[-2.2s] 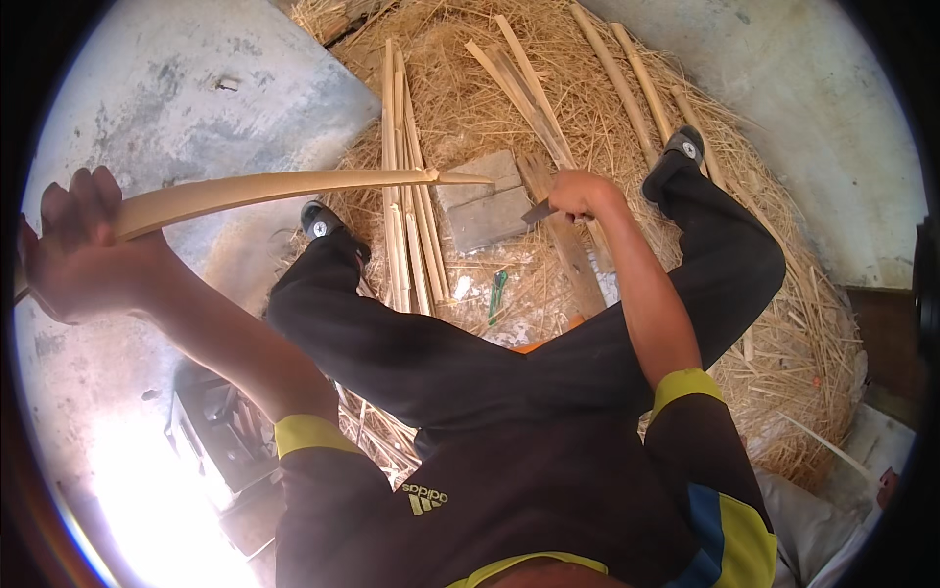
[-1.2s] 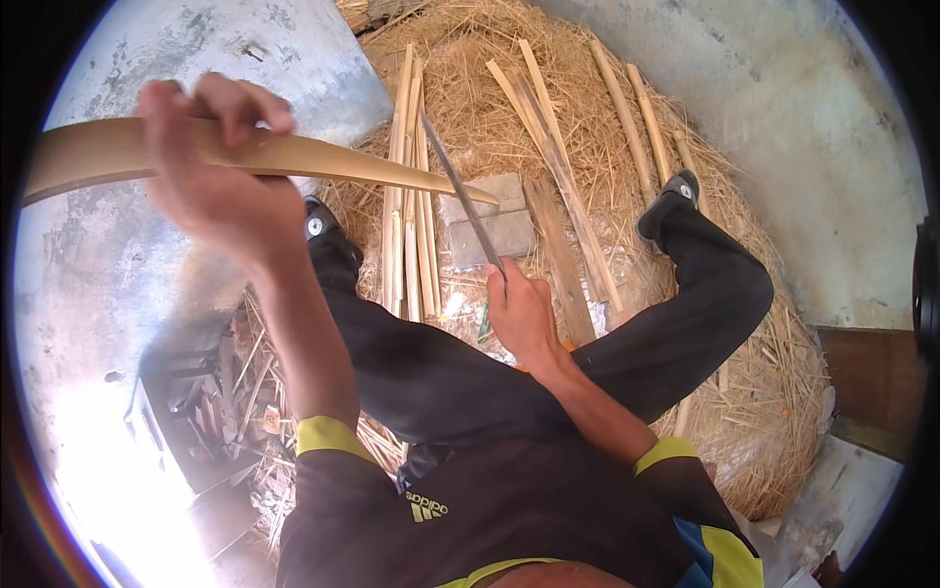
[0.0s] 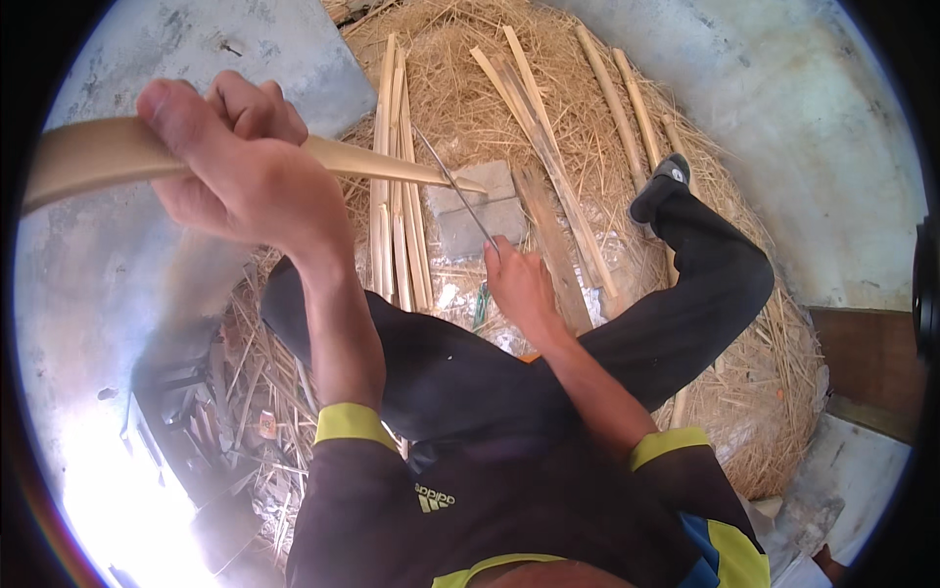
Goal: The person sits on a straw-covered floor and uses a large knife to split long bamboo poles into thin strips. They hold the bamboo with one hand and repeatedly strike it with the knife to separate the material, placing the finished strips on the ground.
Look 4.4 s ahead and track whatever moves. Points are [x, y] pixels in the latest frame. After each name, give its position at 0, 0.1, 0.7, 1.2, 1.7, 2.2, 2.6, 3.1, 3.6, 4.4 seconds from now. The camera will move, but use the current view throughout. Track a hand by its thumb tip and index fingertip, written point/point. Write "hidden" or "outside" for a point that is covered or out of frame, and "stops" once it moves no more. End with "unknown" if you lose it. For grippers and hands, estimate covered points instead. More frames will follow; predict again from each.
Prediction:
long flat bamboo strip: [316, 154] [309, 159] [295, 172] [299, 164] [309, 169] [320, 120] [379, 121] [351, 135] [348, 137] [327, 142]
large steel knife: [464, 201] [464, 195] [454, 205] [460, 198] [462, 195] [460, 198] [515, 183] [462, 203] [584, 145] [447, 231]
left hand: [164, 83]/[213, 133] [157, 86]/[209, 137] [151, 110]/[192, 154] [157, 97]/[201, 144] [160, 105]/[216, 156] [198, 12]/[236, 85] [268, 3]/[294, 59] [233, 37]/[266, 83] [234, 27]/[265, 69] [208, 56]/[235, 98]
right hand: [485, 248]/[493, 249] [491, 245]/[486, 255] [479, 256]/[486, 257] [498, 238]/[500, 283] [489, 242]/[503, 280] [491, 244]/[496, 289] [513, 237]/[506, 272] [497, 233]/[496, 290] [529, 234]/[503, 269] [465, 269]/[474, 303]

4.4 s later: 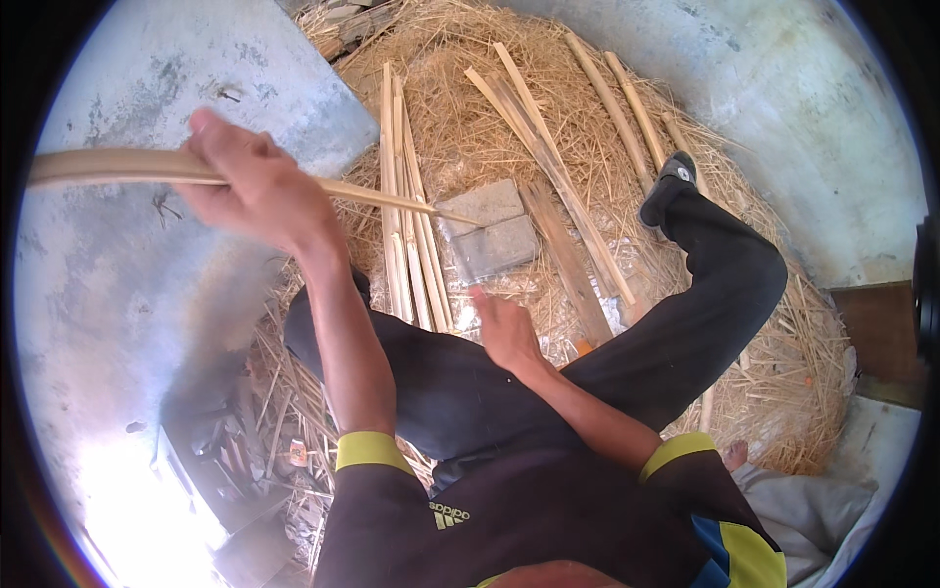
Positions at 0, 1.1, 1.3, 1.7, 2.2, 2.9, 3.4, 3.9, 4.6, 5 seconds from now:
long flat bamboo strip: [323, 187] [348, 171] [338, 175] [328, 184] [325, 194] [359, 186] [356, 191] [327, 190] [342, 187] [326, 189]
large steel knife: [458, 253] [472, 245] [487, 229] [457, 251] [460, 202] [470, 239] [482, 246] [440, 201] [469, 242] [448, 226]
left hand: [200, 119]/[232, 154] [240, 85]/[215, 124] [219, 97]/[234, 130] [237, 102]/[242, 149] [235, 144]/[225, 173] [298, 117]/[284, 151] [296, 125]/[274, 156] [267, 140]/[242, 167] [285, 132]/[257, 163] [253, 128]/[242, 162]
right hand: [478, 289]/[491, 320] [496, 282]/[500, 325] [515, 280]/[514, 326] [486, 281]/[497, 325] [503, 266]/[501, 317] [498, 272]/[508, 317] [506, 268]/[514, 315] [467, 243]/[488, 294] [474, 265]/[487, 301] [472, 261]/[476, 293]

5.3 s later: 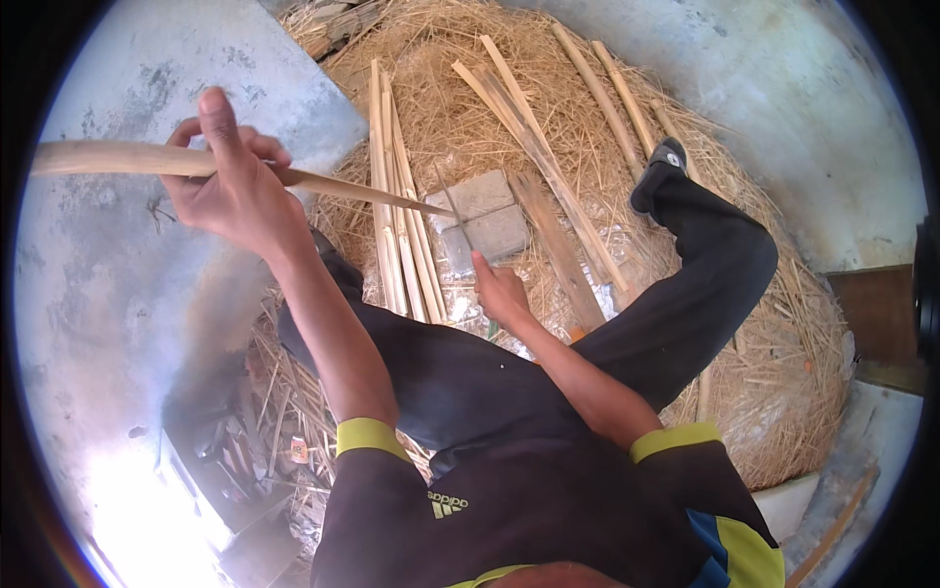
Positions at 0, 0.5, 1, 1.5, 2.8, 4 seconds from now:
long flat bamboo strip: [294, 178] [301, 182] [308, 184] [300, 196] [282, 192] [296, 189]
large steel knife: [457, 216] [452, 228] [448, 211] [446, 191] [458, 233] [435, 222]
left hand: [213, 92]/[219, 122] [224, 104]/[232, 131] [245, 123]/[240, 159] [234, 153]/[219, 187] [187, 122]/[194, 163] [194, 113]/[194, 153]
right hand: [479, 255]/[480, 296] [478, 256]/[493, 301] [483, 255]/[493, 301] [479, 252]/[480, 297] [474, 255]/[488, 300] [456, 250]/[469, 289]

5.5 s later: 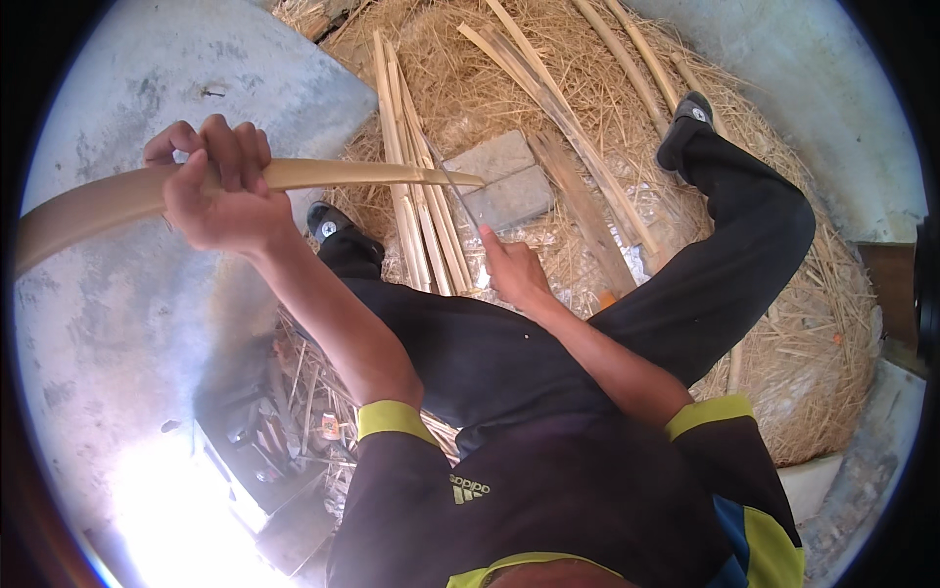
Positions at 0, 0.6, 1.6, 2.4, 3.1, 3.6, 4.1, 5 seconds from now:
long flat bamboo strip: [282, 173] [289, 173] [275, 170] [275, 164] [286, 175] [303, 174] [314, 177] [302, 163]
large steel knife: [457, 194] [438, 172] [462, 198] [492, 199] [440, 173] [434, 178] [436, 179] [464, 192]
left hand: [196, 158]/[197, 147] [206, 145]/[206, 140] [158, 116]/[188, 122] [171, 112]/[189, 133] [194, 143]/[207, 164] [216, 141]/[223, 168] [226, 152]/[220, 186] [221, 98]/[220, 147]
right hand: [485, 228]/[496, 275] [484, 226]/[500, 275] [479, 225]/[495, 276] [502, 219]/[506, 268] [485, 217]/[502, 272] [480, 220]/[503, 277] [472, 222]/[493, 274] [488, 218]/[502, 269]

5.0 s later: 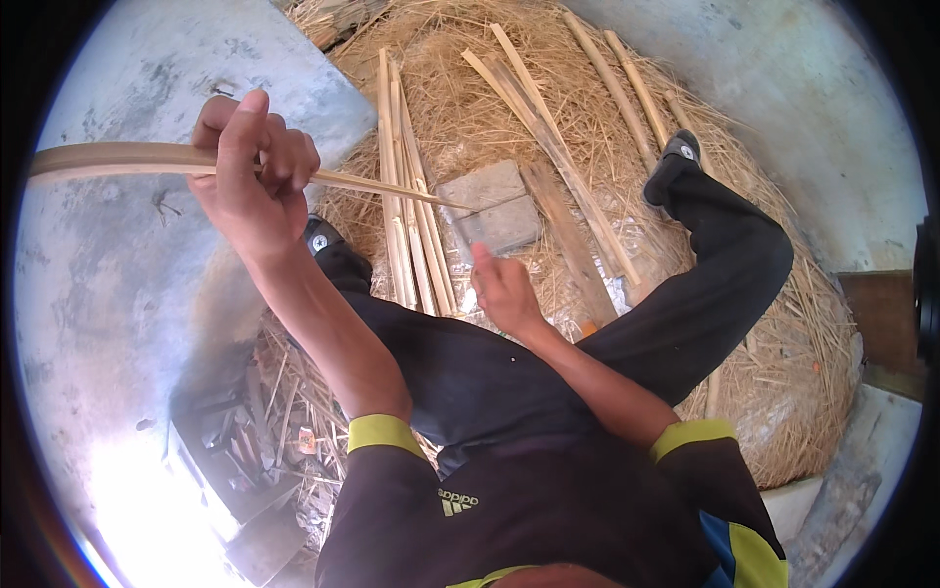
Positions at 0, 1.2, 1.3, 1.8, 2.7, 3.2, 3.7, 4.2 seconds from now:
long flat bamboo strip: [320, 176] [325, 121] [309, 126] [296, 158] [283, 205] [289, 215] [299, 209] [315, 212]
large steel knife: [458, 218] [469, 198] [480, 195] [474, 192] [422, 225] [437, 196] [455, 196] [445, 237]
left hand: [249, 100]/[242, 149] [276, 51]/[248, 33] [228, 55]/[207, 37] [220, 38]/[175, 76] [129, 191]/[184, 169] [140, 197]/[200, 194] [145, 179]/[208, 196] [150, 180]/[194, 196]
right hand: [480, 243]/[489, 293] [505, 247]/[500, 291] [511, 247]/[503, 290] [512, 247]/[503, 295] [462, 266]/[483, 313] [482, 262]/[491, 308] [490, 268]/[497, 316] [484, 276]/[495, 323]

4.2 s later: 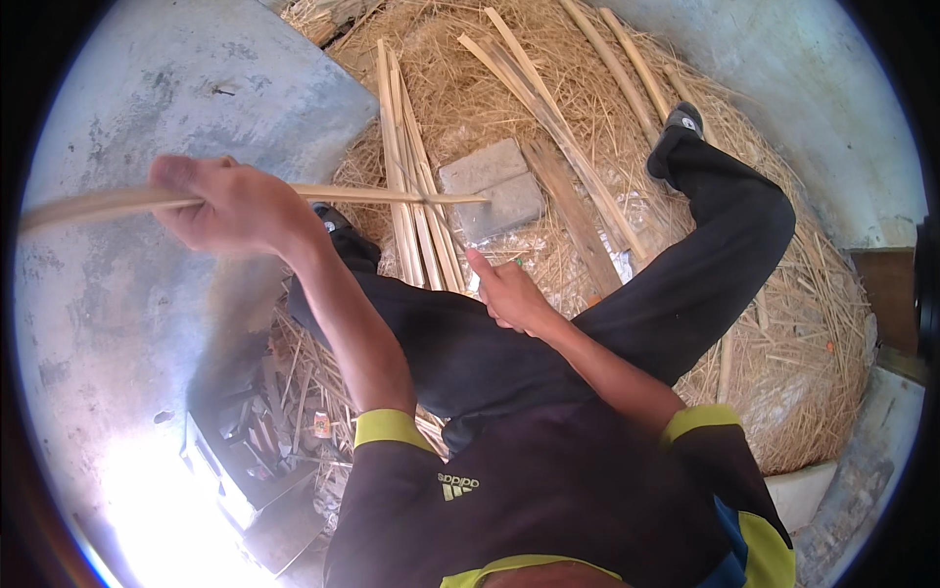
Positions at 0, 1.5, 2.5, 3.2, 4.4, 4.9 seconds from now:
long flat bamboo strip: [303, 193] [287, 204] [317, 196] [339, 151] [255, 141] [255, 146]
large steel knife: [439, 215] [412, 186] [456, 213] [468, 192] [491, 220] [492, 230]
left hand: [156, 176]/[195, 186] [161, 179]/[192, 189] [177, 187]/[225, 196] [172, 136]/[238, 121] [184, 124]/[169, 103] [154, 133]/[136, 114]
right hand: [478, 250]/[493, 297] [456, 231]/[483, 278] [481, 236]/[501, 276] [483, 215]/[501, 260] [526, 253]/[549, 293] [537, 266]/[564, 303]

